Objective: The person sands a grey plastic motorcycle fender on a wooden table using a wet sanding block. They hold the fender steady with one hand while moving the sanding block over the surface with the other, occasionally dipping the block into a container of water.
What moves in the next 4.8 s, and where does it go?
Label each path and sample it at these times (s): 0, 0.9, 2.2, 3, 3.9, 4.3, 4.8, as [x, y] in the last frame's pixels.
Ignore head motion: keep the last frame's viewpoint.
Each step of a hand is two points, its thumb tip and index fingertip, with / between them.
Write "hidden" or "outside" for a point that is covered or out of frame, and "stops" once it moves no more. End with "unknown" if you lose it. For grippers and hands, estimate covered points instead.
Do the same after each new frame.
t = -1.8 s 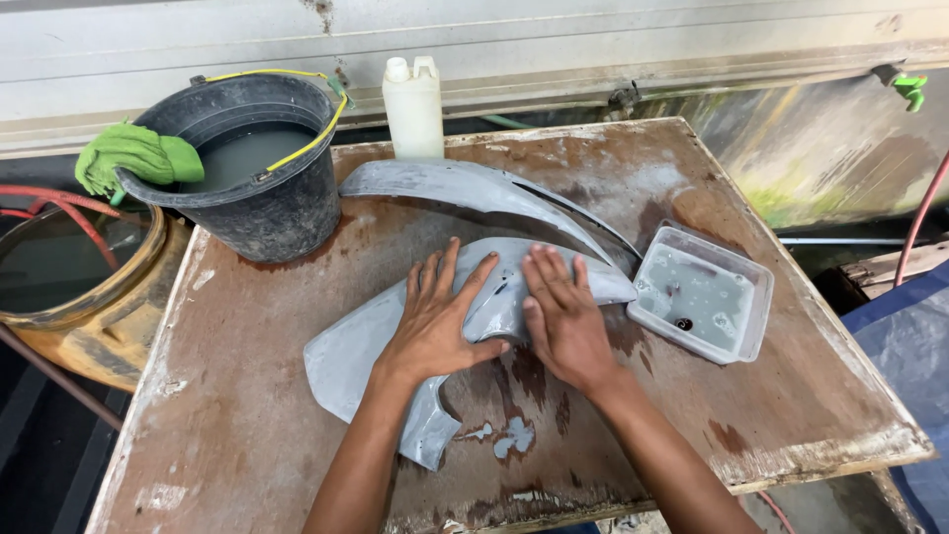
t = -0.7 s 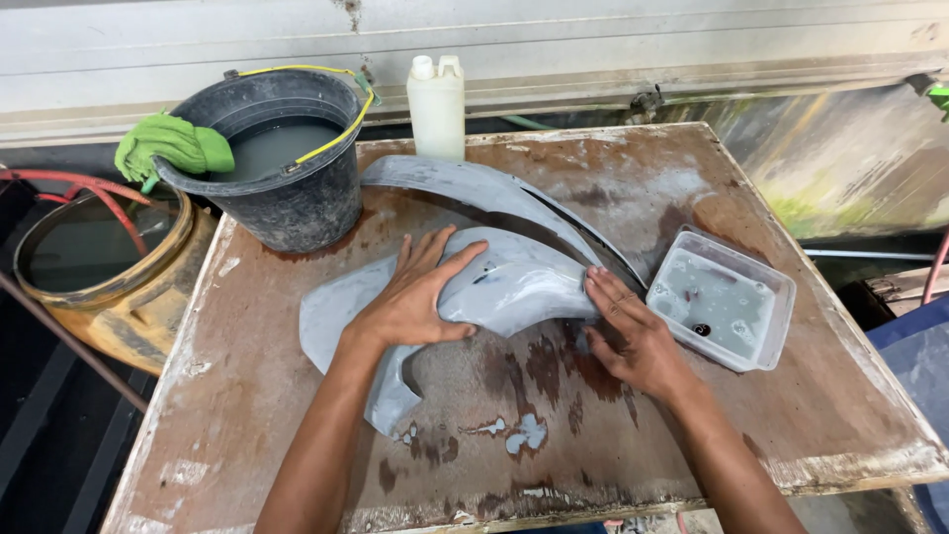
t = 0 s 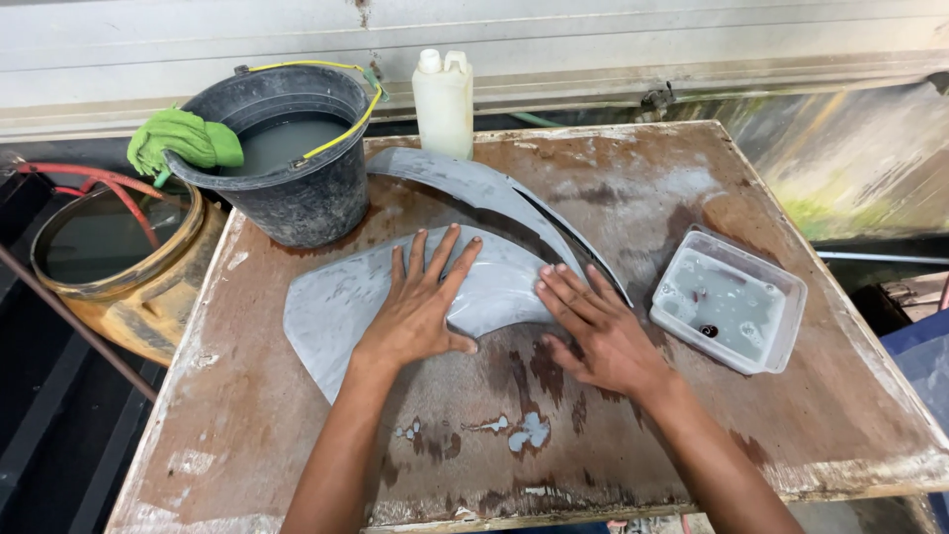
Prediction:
left hand: [465, 349]/[476, 240] [493, 307]/[484, 243] [481, 347]/[497, 253] [481, 346]/[498, 253] [483, 344]/[499, 251] [494, 333]/[506, 240] [503, 332]/[512, 234]
right hand: [547, 333]/[537, 285] [560, 334]/[544, 304] [549, 321]/[535, 288] [568, 328]/[550, 299] [542, 309]/[526, 278] [656, 314]/[648, 297] [665, 320]/[663, 311]

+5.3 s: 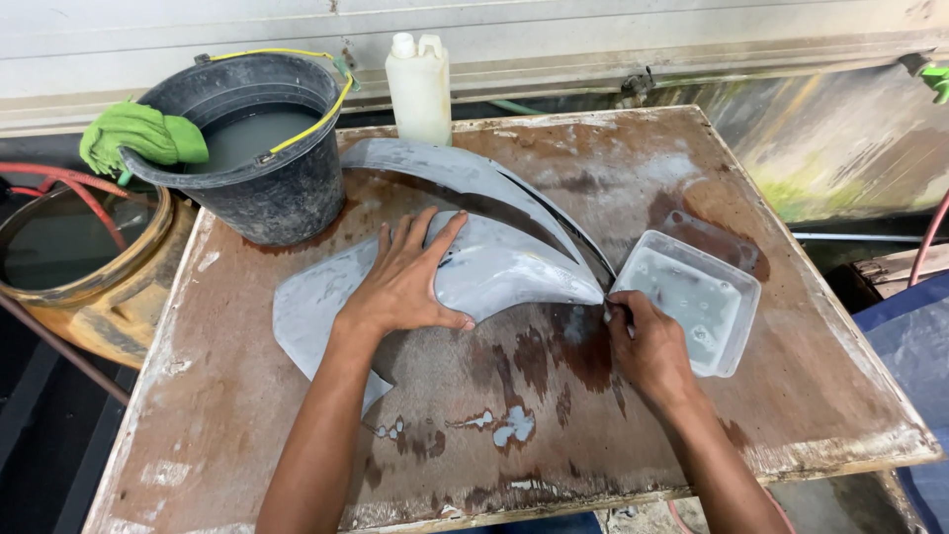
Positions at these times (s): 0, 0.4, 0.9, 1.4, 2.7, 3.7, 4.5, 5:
grey plastic motorcycle fender: [442, 276] [443, 274] [441, 271] [454, 277] [461, 291] [468, 286] [466, 294] [458, 294]
small sanding block: [609, 311] [645, 299] [592, 279] [531, 256] [581, 264] [566, 254] [520, 280] [538, 248]
left hand: [468, 331]/[461, 216] [470, 325]/[463, 215] [462, 324]/[467, 209] [482, 321]/[479, 213] [504, 335]/[493, 226] [515, 325]/[501, 221] [491, 333]/[468, 248] [464, 357]/[453, 262]
right hand: [619, 315]/[613, 302] [641, 302]/[636, 288] [637, 287]/[626, 272] [538, 303]/[521, 258] [571, 313]/[572, 257] [567, 312]/[564, 250] [505, 343]/[515, 283] [508, 329]/[513, 267]

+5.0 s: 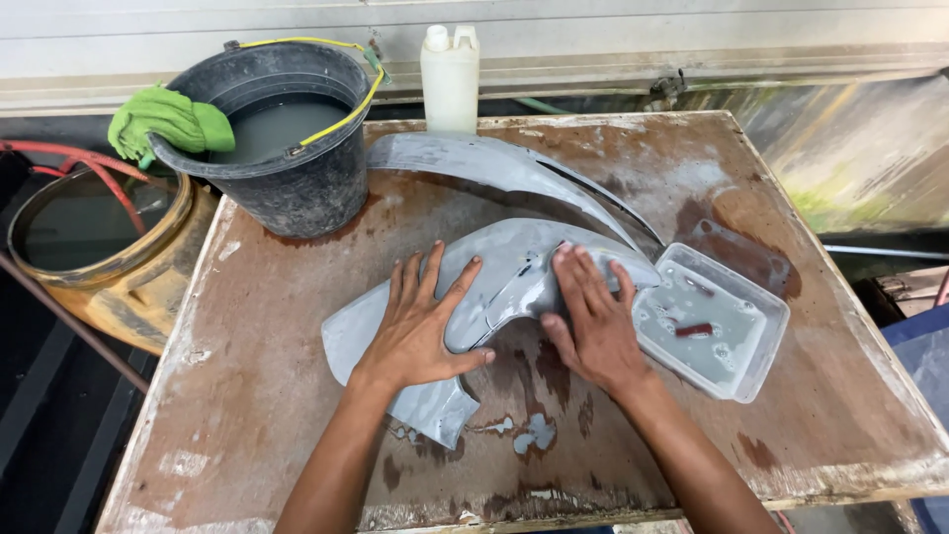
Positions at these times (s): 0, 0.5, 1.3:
small sanding block: [565, 249] [548, 269] hidden
left hand: [484, 357]/[477, 261] [519, 338]/[498, 247] [515, 345]/[486, 241]
right hand: [532, 331]/[538, 268] [542, 339]/[539, 274] [598, 320]/[596, 307]

